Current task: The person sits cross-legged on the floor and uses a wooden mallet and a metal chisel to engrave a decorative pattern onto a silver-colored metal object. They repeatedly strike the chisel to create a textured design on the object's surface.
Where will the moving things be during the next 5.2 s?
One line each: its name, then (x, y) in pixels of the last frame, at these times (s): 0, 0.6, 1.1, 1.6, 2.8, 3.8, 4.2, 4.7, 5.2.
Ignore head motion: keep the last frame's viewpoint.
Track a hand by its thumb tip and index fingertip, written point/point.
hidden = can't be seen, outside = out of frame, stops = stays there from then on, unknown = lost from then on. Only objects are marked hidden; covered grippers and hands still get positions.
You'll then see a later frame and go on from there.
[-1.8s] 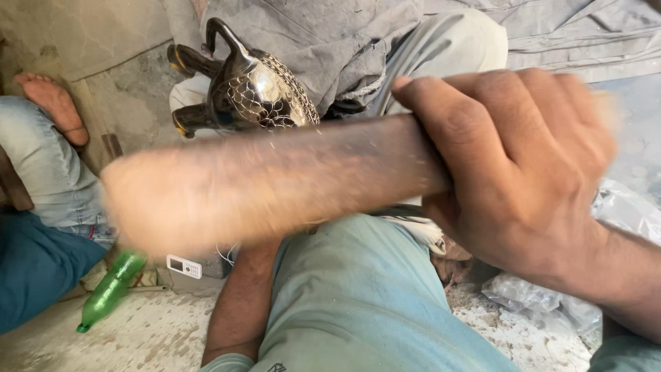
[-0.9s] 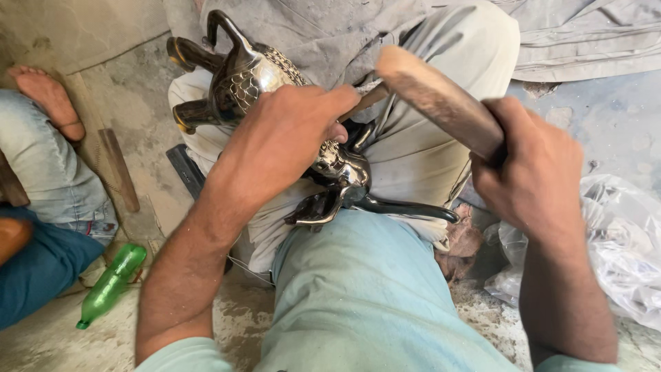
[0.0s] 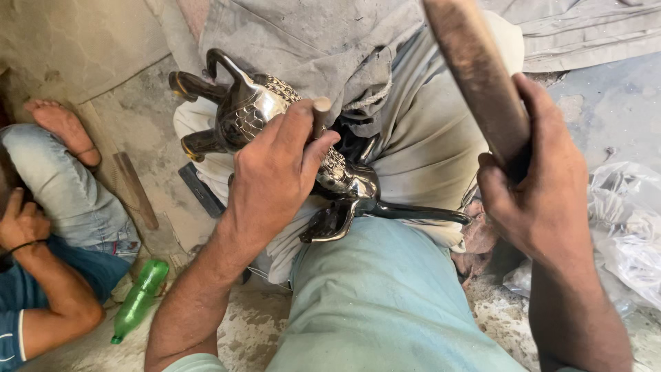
flat wooden mallet: (494, 109) (469, 119) (462, 193) (446, 198) (438, 174) (435, 164) (428, 160) (412, 105) (362, 61)
small engraving chisel: (319, 122) (336, 113) (358, 136) (321, 140) (262, 112) (280, 122) (286, 124) (148, 129) (191, 151)
left hand: (336, 138)/(315, 104) (335, 145)/(320, 117) (343, 141)/(353, 131) (312, 158)/(327, 127) (265, 140)/(247, 110) (270, 141)/(275, 112) (270, 139)/(275, 117) (191, 139)/(161, 123) (222, 153)/(191, 135)
right hand: (489, 162)/(524, 77) (506, 167)/(493, 91) (460, 247)/(473, 193) (433, 252)/(453, 196) (434, 233)/(453, 163) (432, 218)/(448, 156) (412, 217)/(439, 167) (410, 154)/(422, 81) (374, 116)/(380, 25)

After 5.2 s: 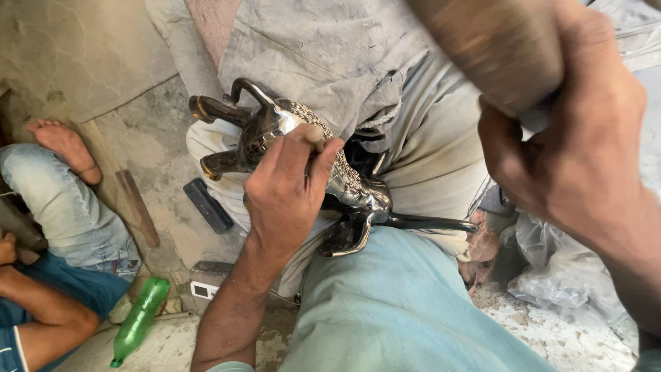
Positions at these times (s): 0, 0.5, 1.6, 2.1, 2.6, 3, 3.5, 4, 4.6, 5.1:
flat wooden mallet: (506, 57) (474, 90) (466, 164) (473, 115) (459, 116) (420, 103) (395, 94) (467, 82) (468, 118) (462, 106)
small engraving chisel: (314, 144) (337, 126) (362, 136) (329, 136) (259, 156) (274, 161) (278, 150) (299, 126) (303, 103) (315, 124)
left hand: (340, 144)/(317, 129) (345, 150)/(325, 121) (344, 142)/(352, 128) (325, 151)/(322, 128) (287, 159)/(258, 142) (297, 162)/(272, 151) (301, 155)/(275, 136) (311, 151)/(288, 124) (309, 131)/(296, 93) (302, 130)/(305, 114)
right hand: (505, 100)/(537, 27) (504, 125)/(494, 65) (465, 208)/(476, 159) (465, 171)/(486, 123) (486, 151)/(486, 98) (474, 134)/(471, 88) (472, 122)/(413, 57) (469, 123)/(472, 59) (454, 180)/(469, 136) (447, 169)/(466, 124)

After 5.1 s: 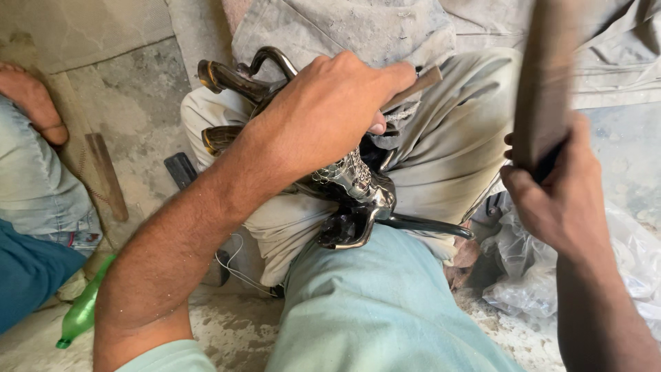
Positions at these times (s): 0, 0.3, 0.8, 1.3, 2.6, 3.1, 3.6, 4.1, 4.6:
flat wooden mallet: (544, 103) (503, 94) (509, 44) (521, 63) (499, 55) (577, 7) outside (588, 44) hidden
small engraving chisel: (401, 98) (377, 86) (333, 96) (326, 123) (294, 102) (334, 64) (299, 96) (221, 148) (197, 168)
left hand: (384, 103)/(393, 85) (361, 103)/(365, 82) (349, 118)/(328, 87) (345, 138)/(323, 111) (324, 111)/(303, 98) (348, 95)/(328, 46) (321, 112)/(296, 85) (260, 140)/(232, 142) (221, 169)/(207, 167)
right hand: (514, 167)/(543, 122) (524, 130)/(527, 76) (545, 81)/(552, 15) (545, 122)/(577, 26) (548, 82)/(555, 21) (531, 59)/outside (531, 14)/outside (578, 100)/(629, 44) (503, 149)/(528, 128)

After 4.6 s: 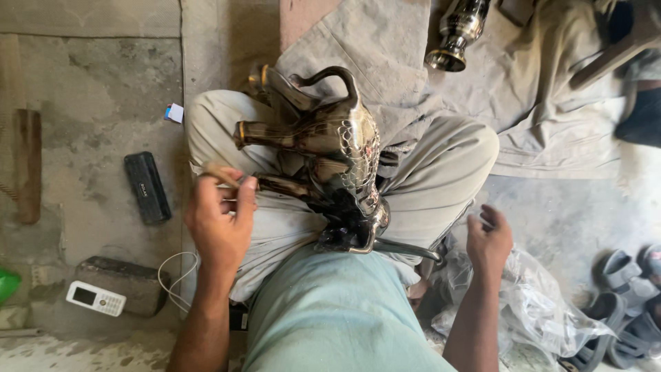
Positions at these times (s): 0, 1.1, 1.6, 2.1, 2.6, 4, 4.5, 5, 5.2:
flat wooden mallet: hidden hidden hidden hidden hidden (453, 97) (451, 109) (435, 127) (439, 123)
small engraving chisel: (229, 179) (263, 163) (278, 163) (238, 150) (257, 143) hidden hidden hidden hidden
shiny metal elephant figurine: (343, 157) (310, 138) (338, 129) stops
left hand: (253, 184)/(238, 179) (250, 163)/(264, 131) (253, 167)/(275, 135) (262, 158)/(239, 138) (281, 147)/(260, 129) (330, 153)/(313, 141) (327, 158)/(318, 148) (330, 176)/(327, 153) (329, 178)/(326, 154)
right hand: (469, 205)/(483, 192) (316, 108)/(315, 86) (343, 127)/(368, 79) (602, 136)/(574, 149) (428, 201)/(432, 180) (482, 79)/(482, 46) (508, 101)/(489, 54) (472, 117)/(474, 47) (470, 108)/(477, 44)

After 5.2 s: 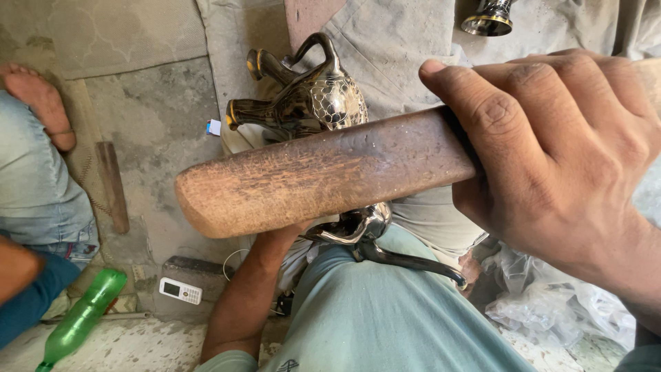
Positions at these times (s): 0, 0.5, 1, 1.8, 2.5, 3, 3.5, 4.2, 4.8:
flat wooden mallet: (413, 153) (413, 150) (417, 143) (440, 130) (550, 71) (568, 80) (550, 89) (509, 129) (524, 208)
small engraving chisel: hidden hidden hidden hidden (351, 162) (371, 152) (379, 140) (392, 143) (398, 143)
left hand: (338, 185)/(329, 163) (338, 187)/(329, 161) (338, 183)/(326, 157) (344, 182)/(331, 156) (364, 170)/(350, 154) (381, 168)/(371, 138) (387, 164)/(378, 130) (387, 160)/(389, 139) (392, 160)/(411, 120)
right hand: (454, 126)/(440, 66) (451, 112)/(437, 61) (444, 112)/(415, 75) (500, 124)/(486, 59) (518, 116)/(522, 53) (526, 124)/(534, 82) (513, 121)/(535, 80) (500, 168)/(509, 142) (479, 232)/(507, 210)

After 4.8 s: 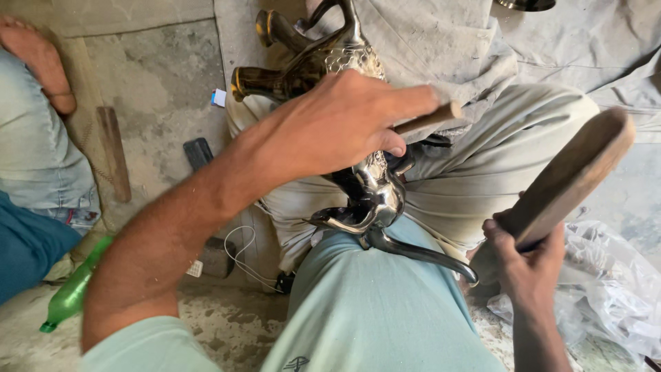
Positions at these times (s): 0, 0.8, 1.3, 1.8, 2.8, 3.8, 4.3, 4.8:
flat wooden mallet: (542, 205) (503, 215) (523, 209) (563, 186) outside outside outside (409, 91)
small engraving chisel: (415, 125) (443, 165) (429, 156) (419, 142) (406, 134) (362, 138) (342, 151) (330, 162)
left hand: (407, 144)/(432, 100) (409, 152)/(450, 146) (399, 143)/(419, 138) (385, 145)/(409, 128) (378, 141)/(399, 122) (371, 160)/(365, 115) (357, 169)/(340, 138) (349, 175)/(328, 159)
right hand: (491, 226)/(523, 204) (488, 224)/(521, 211) (487, 216)/(524, 198) (521, 201)/(568, 179) (549, 147)/(616, 100) (556, 100)/(602, 53) (519, 89)/(564, 15) (457, 109)/(423, 41)

